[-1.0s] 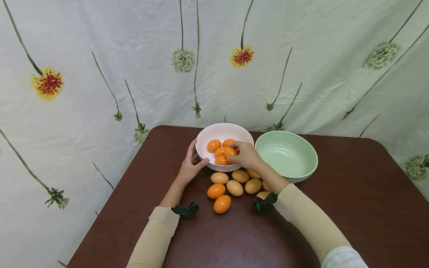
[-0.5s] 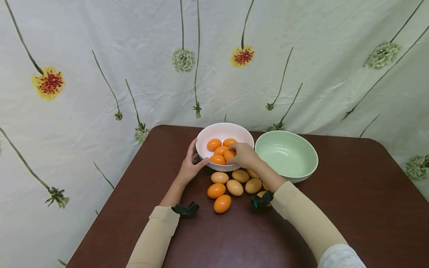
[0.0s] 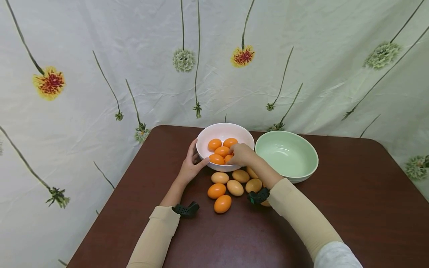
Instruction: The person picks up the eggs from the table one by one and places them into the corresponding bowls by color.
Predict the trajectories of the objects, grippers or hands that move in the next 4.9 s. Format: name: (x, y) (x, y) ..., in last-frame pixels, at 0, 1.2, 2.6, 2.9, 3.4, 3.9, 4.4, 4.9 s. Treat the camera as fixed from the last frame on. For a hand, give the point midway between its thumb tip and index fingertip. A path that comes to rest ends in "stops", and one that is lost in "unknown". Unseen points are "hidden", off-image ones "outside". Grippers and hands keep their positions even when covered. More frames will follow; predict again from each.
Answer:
right hand: (220, 159) (219, 156) (208, 185) (208, 193) (210, 205) (211, 213) (211, 211) (210, 202)

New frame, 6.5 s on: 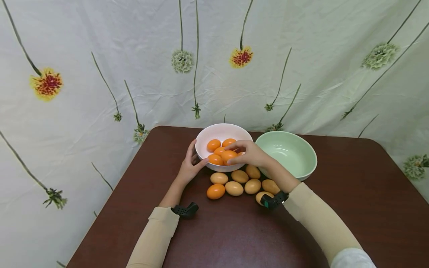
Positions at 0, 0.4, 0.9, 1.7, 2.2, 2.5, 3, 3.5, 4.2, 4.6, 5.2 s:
right hand: (218, 156) (220, 151) (220, 151) (222, 158) (221, 159) (222, 159) (222, 155) (220, 155) (212, 160) (207, 164) (201, 181)

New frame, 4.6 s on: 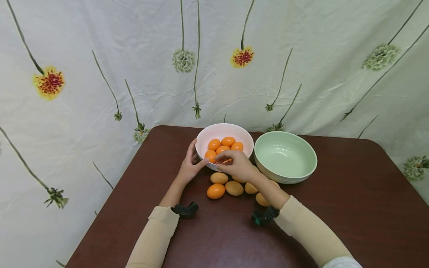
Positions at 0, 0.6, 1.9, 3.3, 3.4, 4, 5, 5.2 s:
orange egg: (216, 191) (216, 191) (213, 198) (214, 183) (215, 181) (219, 163) (235, 147) (235, 147)
right hand: (207, 163) (202, 181) (201, 200) (203, 183) (203, 180) (209, 163) (224, 147) (224, 147)

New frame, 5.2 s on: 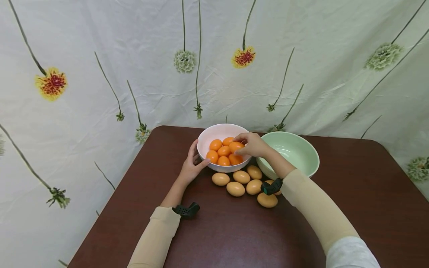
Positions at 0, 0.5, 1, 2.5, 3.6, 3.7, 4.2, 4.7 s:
orange egg: (237, 147) (238, 149) (239, 154) stops
right hand: (225, 147) (228, 149) (230, 154) (249, 146) (294, 150) (297, 151) (303, 155) (302, 158)

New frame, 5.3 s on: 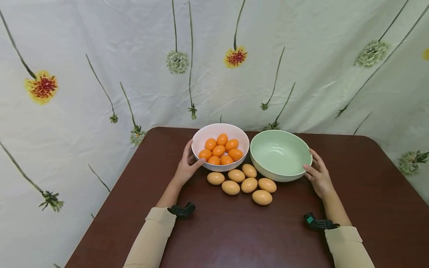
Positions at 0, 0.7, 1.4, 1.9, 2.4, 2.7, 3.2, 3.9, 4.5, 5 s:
tan egg: (216, 178) (216, 178) (216, 178) (216, 178) (213, 178) (213, 180) (218, 176) (237, 169) (255, 158) (266, 151)
left hand: (189, 149) (194, 162) (207, 178) (207, 178) (206, 178) (205, 179) (210, 176) (229, 170) (247, 158) (257, 151)

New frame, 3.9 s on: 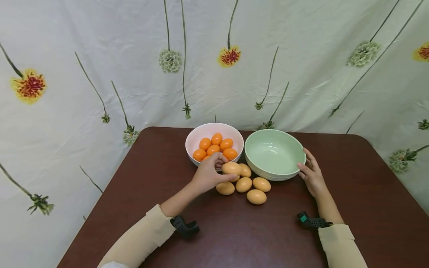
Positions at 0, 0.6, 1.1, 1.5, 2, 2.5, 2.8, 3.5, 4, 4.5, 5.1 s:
tan egg: (231, 169) (249, 158) (260, 151) (267, 149) (272, 150) (272, 154) (270, 157) (269, 160) (272, 163) stops
left hand: (224, 170) (241, 158) (251, 150) (258, 148) (264, 150) (263, 154) (262, 157) (263, 157) (264, 151) (260, 150) (250, 161)

